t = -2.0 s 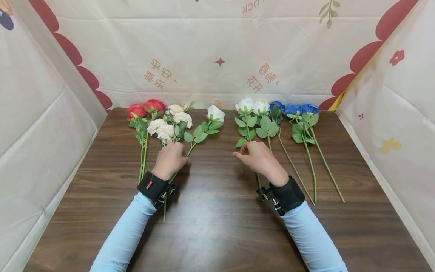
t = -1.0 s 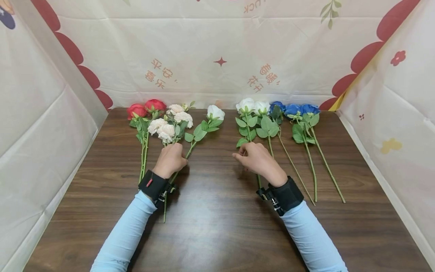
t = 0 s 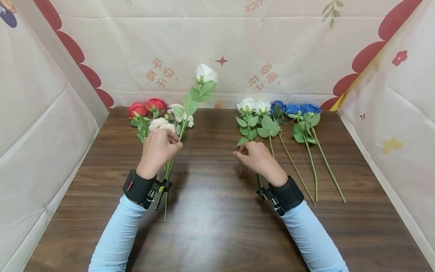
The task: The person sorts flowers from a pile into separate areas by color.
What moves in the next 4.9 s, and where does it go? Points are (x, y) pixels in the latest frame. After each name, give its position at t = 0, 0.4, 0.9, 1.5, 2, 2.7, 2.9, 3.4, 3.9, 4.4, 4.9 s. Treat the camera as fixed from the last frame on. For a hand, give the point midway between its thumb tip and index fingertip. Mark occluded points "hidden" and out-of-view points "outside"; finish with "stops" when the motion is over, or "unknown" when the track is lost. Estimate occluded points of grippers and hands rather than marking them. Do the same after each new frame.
white rose: (189, 112) (195, 114) (228, 118) (232, 119) (229, 125) (234, 134) stops
left hand: (186, 143) (194, 145) (222, 157) (227, 160) (220, 153) (218, 151) (218, 151) (218, 151) (217, 151) (190, 149) (176, 158)
right hand: (243, 156) (241, 156) (225, 152) (227, 155) (237, 153) (249, 152) (249, 152) (246, 154) (237, 153) stops

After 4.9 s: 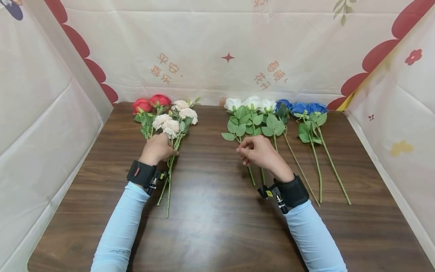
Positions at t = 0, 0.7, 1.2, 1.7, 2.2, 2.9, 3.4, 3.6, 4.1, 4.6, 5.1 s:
pale pink flower sprig with leaves: (180, 136) (180, 136) (181, 130) (194, 129) (223, 136) (226, 138) (221, 140) (216, 137) (220, 135) (223, 137) (225, 137)
left hand: (180, 155) (180, 154) (184, 147) (199, 148) (227, 160) (231, 162) (221, 158) (217, 153) stops
right hand: (244, 152) (243, 152) (244, 152) (242, 152) (232, 154) (230, 155) (227, 154) (225, 146) (232, 142) (238, 143) (240, 144)

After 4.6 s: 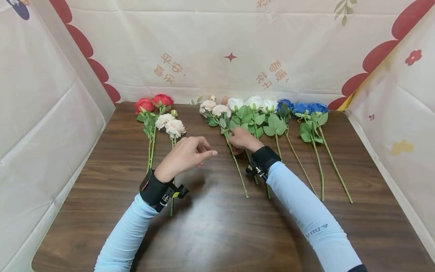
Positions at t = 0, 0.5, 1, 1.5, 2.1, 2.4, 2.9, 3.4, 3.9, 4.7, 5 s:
pale pink flower sprig with bud: (174, 147) (174, 147) (174, 147) (174, 147) (174, 147) (174, 147) (176, 147) (174, 139) (183, 139) (215, 145) (215, 144)
left hand: (221, 153) (222, 153) (221, 153) (212, 146) (180, 147) (183, 151) (182, 153) (183, 144) (193, 141) (224, 147) (224, 145)
right hand: (240, 142) (242, 143) (241, 145) (242, 148) (243, 149) (242, 151) (241, 152) (242, 153) (242, 152) (221, 169) (221, 168)

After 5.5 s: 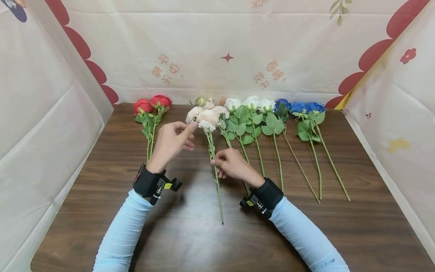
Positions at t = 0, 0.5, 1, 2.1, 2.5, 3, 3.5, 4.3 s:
red rose with narrow leaves: (154, 128) (154, 128) (154, 128) (154, 128) (154, 128) (157, 128) (160, 115) (214, 124)
left hand: (203, 127) (192, 122) (194, 123) (185, 127) (160, 144) (161, 149) (165, 142) (216, 151)
right hand: (219, 165) (223, 167) (226, 167) (237, 149) (237, 148) (236, 150) (236, 150) (230, 147)

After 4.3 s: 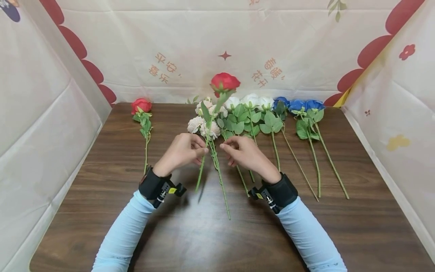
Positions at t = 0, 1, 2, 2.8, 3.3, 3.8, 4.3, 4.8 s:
red rose with narrow leaves: (211, 123) (230, 129) (181, 132) stops
red rose with broad leaves: (146, 131) (146, 131) (146, 131) (146, 131) (146, 131) (146, 131) (147, 132) (150, 123)
left hand: (213, 150) (227, 159) (168, 120) (164, 120) (161, 123) (154, 146) (155, 147) (157, 138)
right hand: (228, 146) (228, 149) (188, 142) (190, 139) (214, 157) (232, 154) stops

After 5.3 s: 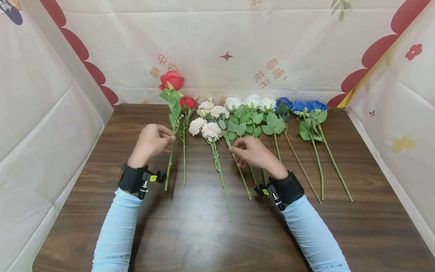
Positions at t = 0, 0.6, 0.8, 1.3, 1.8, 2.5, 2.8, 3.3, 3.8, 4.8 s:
red rose with broad leaves: (174, 123) (218, 139) (220, 139) (223, 140) (224, 141) (176, 154) (163, 145) (164, 143) (169, 140) (171, 140)
left hand: (181, 137) (223, 156) (226, 157) (229, 158) (211, 147) (153, 120) (142, 118) (144, 118) (147, 118) (158, 122)
right hand: (236, 152) (226, 150) (228, 150) (229, 150) (230, 151) (185, 162) (172, 153) (175, 147) (180, 145) (193, 161)

